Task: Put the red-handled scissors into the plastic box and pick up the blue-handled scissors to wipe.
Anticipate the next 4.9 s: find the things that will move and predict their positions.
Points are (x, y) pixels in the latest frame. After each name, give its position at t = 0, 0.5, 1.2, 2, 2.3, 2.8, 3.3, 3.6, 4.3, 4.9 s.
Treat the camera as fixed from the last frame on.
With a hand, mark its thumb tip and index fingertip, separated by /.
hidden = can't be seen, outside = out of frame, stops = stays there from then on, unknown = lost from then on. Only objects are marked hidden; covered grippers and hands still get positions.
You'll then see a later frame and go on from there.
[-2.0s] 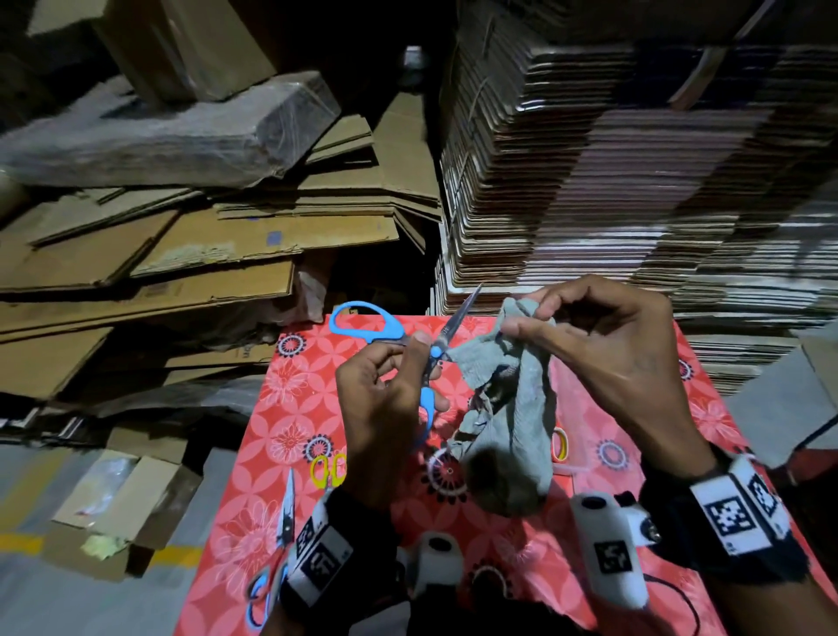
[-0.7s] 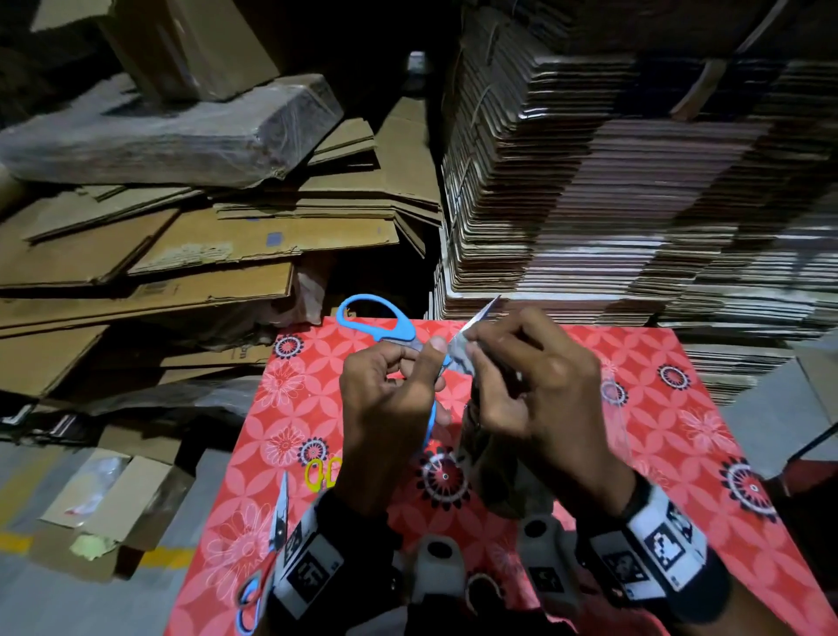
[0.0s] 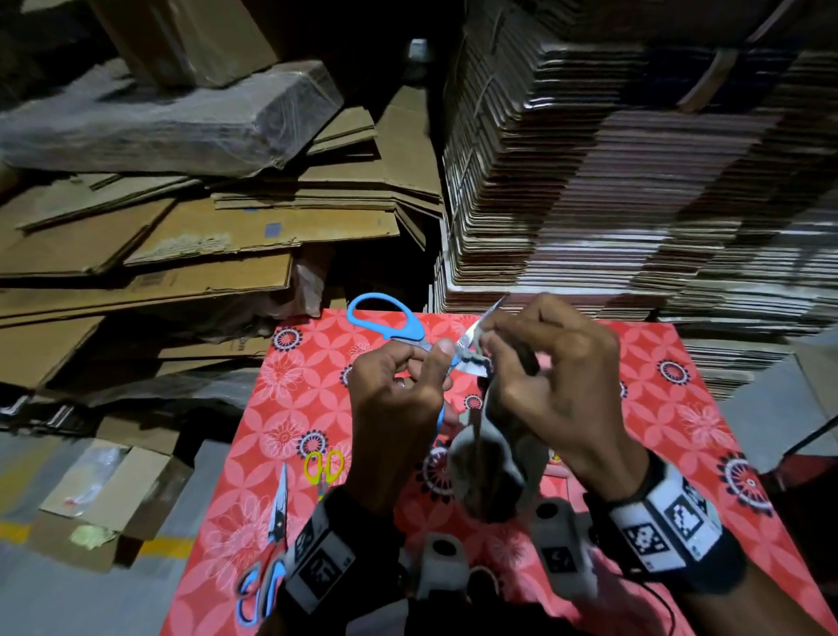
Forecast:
grey-green cloth rag: (492, 435) (491, 432) (492, 446) (499, 436) (503, 433) (500, 449) (509, 451) (507, 448) (497, 448) (512, 433)
right hand: (495, 337)/(484, 329) (498, 334)/(483, 324) (489, 354)/(475, 350) (493, 342)/(479, 334) (501, 330)/(489, 324) (481, 359)/(465, 353) (490, 354)/(477, 354) (493, 348)/(481, 346) (487, 351)/(477, 345) (513, 327)/(502, 324)

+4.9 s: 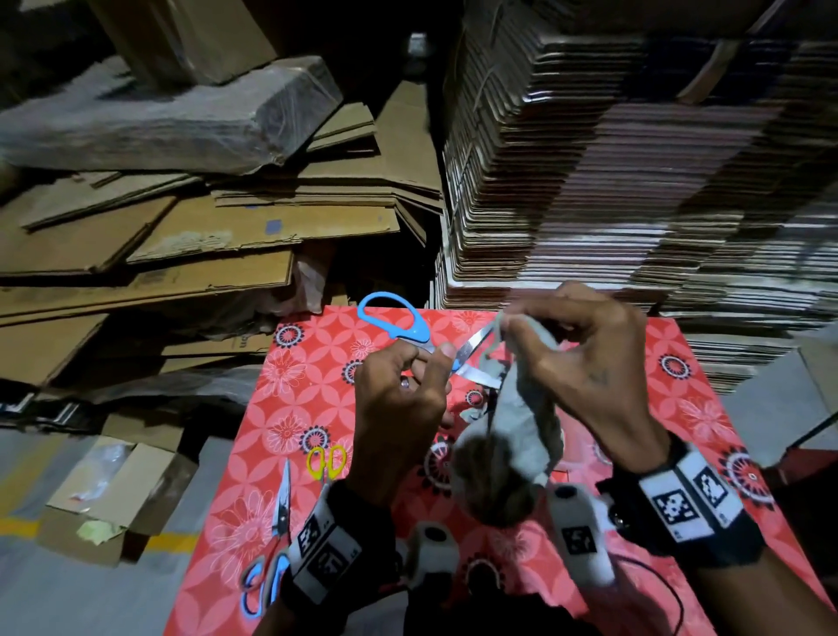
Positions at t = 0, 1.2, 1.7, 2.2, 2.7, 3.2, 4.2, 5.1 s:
blue-handled scissors: (454, 365) (442, 354) (449, 357) (452, 360) (450, 358) (415, 327) (433, 351) (449, 363)
grey-green cloth rag: (511, 426) (517, 394) (494, 407) (504, 432) (502, 409) (520, 445) (528, 454) (471, 423)
left hand: (442, 342)/(437, 385) (436, 335)/(436, 374) (440, 334)/(441, 374) (446, 338)/(439, 379) (442, 338)/(439, 375) (404, 321)/(419, 331) (434, 349)/(430, 375) (444, 363)/(434, 391)
right hand: (512, 321)/(500, 318) (512, 292)/(508, 282) (505, 305)/(498, 301) (478, 337)/(473, 333) (511, 304)/(504, 301) (485, 325)/(480, 360) (464, 372)/(478, 401) (490, 353)/(479, 330)

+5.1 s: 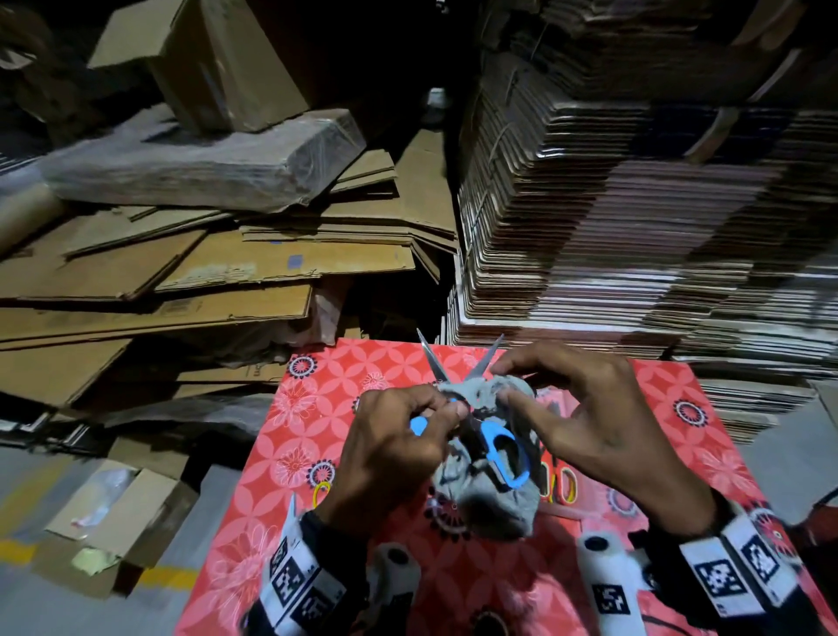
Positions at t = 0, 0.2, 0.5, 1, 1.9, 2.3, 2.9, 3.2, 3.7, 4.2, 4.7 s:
blue-handled scissors: (463, 404) (466, 407) (461, 404) (462, 407) (476, 419) (474, 422) (499, 435) (475, 405) (464, 406) (466, 409) (469, 418)
grey-green cloth rag: (484, 466) (483, 482) (488, 486) (496, 498) (509, 507) (496, 513) (516, 494) (529, 460) (484, 492) (499, 480) (484, 493)
left hand: (459, 403)/(448, 432) (459, 408)/(446, 439) (452, 410)/(432, 436) (461, 410)/(448, 441) (470, 423)/(471, 444) (470, 428)/(466, 458) (487, 430)/(473, 474) (474, 410)/(460, 448) (460, 408)/(444, 453) (466, 414)/(441, 455) (467, 425)/(439, 467)
right hand: (504, 395)/(494, 373) (494, 393)/(479, 378) (488, 420)/(465, 401) (480, 407)/(471, 403) (505, 394)/(496, 385) (493, 414)/(483, 409) (526, 372)/(518, 364) (545, 356)/(541, 349) (512, 382)/(501, 375) (492, 383)/(491, 374) (501, 382)/(494, 379)

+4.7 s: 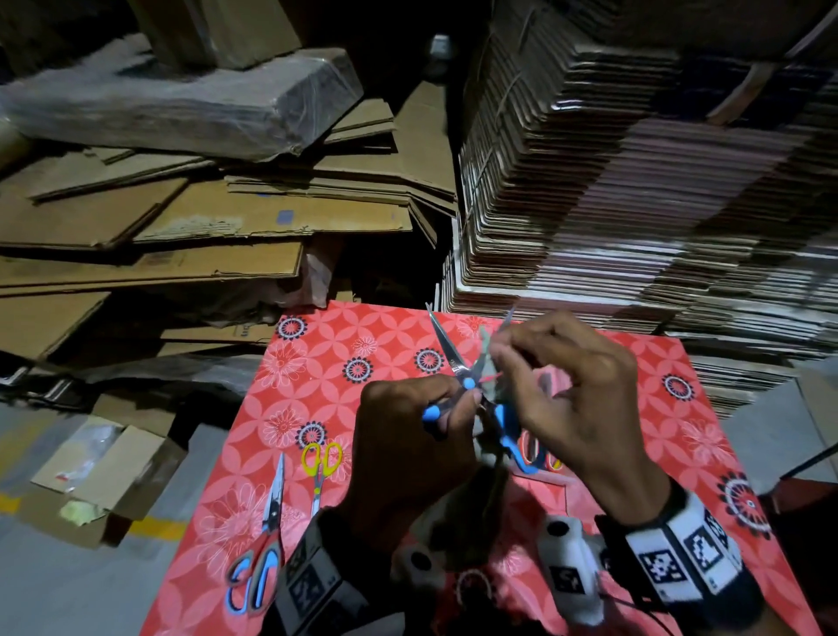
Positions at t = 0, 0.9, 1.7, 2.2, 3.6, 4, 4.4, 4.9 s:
blue-handled scissors: (469, 383) (471, 386) (472, 378) (471, 383) (462, 379) (458, 373) (469, 377) (457, 363)
grey-green cloth rag: (482, 459) (483, 461) (497, 448) (488, 479) (514, 453) (510, 475) (512, 459) (528, 477)
left hand: (466, 391)/(436, 432) (468, 395)/(433, 432) (473, 387)/(443, 432) (472, 392)/(442, 437) (466, 387)/(440, 427) (462, 381)/(434, 421) (467, 384)/(447, 422) (437, 373)/(443, 391)
right hand: (504, 347)/(497, 344) (482, 372)/(488, 338) (482, 342)/(495, 367) (474, 354)/(493, 370) (540, 293)/(537, 345) (473, 359)/(482, 359) (529, 288)/(512, 326) (540, 349)/(552, 364)

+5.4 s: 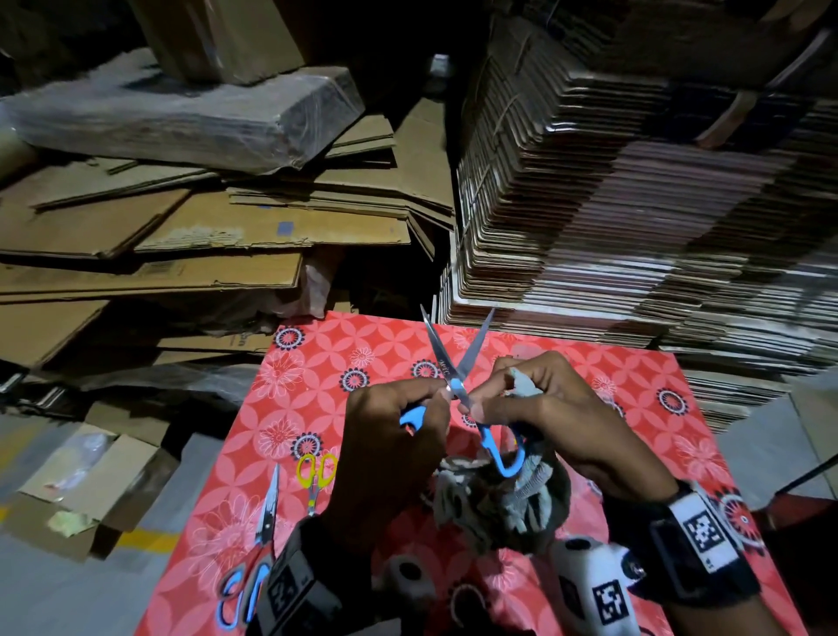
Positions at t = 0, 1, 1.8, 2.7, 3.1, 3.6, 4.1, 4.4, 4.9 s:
blue-handled scissors: (457, 389) (462, 387) (462, 394) (460, 398) (451, 403) (424, 387) (413, 387) stops
grey-green cloth rag: (508, 488) (506, 474) (476, 490) (462, 498) (480, 467) (461, 478) (479, 491) (465, 477) (488, 464)
left hand: (440, 386)/(462, 413) (443, 397)/(445, 421) (451, 402)/(451, 426) (450, 407)/(436, 440) (434, 415)/(420, 450) (409, 396)/(399, 427) (404, 393)/(391, 429) stops
right hand: (475, 413)/(473, 414) (538, 370)/(536, 375) (479, 388)/(479, 381) (471, 383)/(476, 389) (496, 356)/(499, 354) (478, 390)/(475, 371) (477, 403)/(473, 414) (482, 404)/(489, 424) (491, 415)/(528, 439)

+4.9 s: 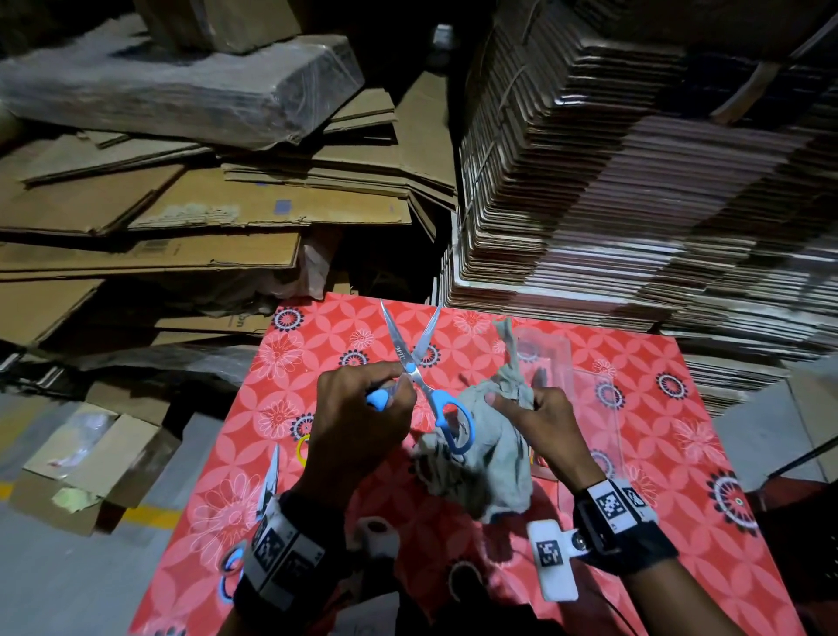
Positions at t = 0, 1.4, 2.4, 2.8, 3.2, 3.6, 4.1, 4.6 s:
blue-handled scissors: (411, 368) (398, 355) (412, 369) (437, 380) (442, 385) (449, 375) stops
grey-green cloth rag: (487, 446) (500, 424) (483, 422) (485, 367) (466, 369) (471, 353) (463, 370) (470, 361)
left hand: (402, 377)/(388, 413) (390, 367)/(387, 397) (405, 375)/(385, 409) (425, 390)/(418, 423) (435, 384)/(419, 419) (441, 383)/(419, 418) (437, 389)/(421, 425) (442, 386)/(429, 420)
right hand: (491, 397)/(528, 421) (524, 388)/(503, 379) (524, 361)/(516, 350) (497, 359)/(506, 332) (456, 389)/(457, 392) (487, 355)/(487, 365) (464, 378)/(457, 373) (469, 370)/(463, 366)

